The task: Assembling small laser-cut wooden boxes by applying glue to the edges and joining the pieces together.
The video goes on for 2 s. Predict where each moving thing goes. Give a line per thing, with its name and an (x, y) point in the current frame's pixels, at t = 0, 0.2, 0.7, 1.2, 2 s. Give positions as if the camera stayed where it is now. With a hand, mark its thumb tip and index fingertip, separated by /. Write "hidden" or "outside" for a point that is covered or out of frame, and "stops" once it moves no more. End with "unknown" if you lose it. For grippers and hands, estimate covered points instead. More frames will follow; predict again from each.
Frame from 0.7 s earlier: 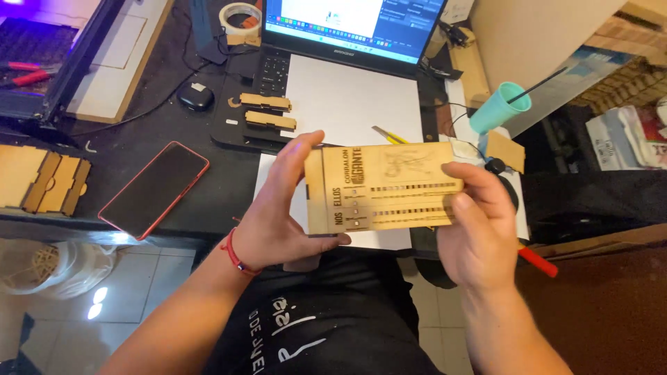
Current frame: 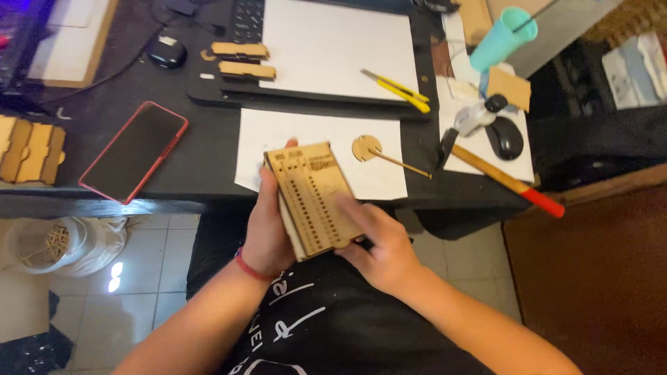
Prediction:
engraved wooden box: (313, 200) (316, 183) (317, 162) (311, 175) (311, 175)
thin black brush: (529, 19) (529, 19) (529, 19) (529, 19) (542, 11)
left hand: (262, 168)/(299, 151) (297, 195)/(313, 190) (302, 199)/(298, 205) (292, 197)/(287, 193) (529, 48)/outside
right hand: (334, 245)/(346, 193) (337, 225)/(340, 187) (337, 192)/(333, 167) (513, 141)/(522, 164) (552, 3)/(557, 17)

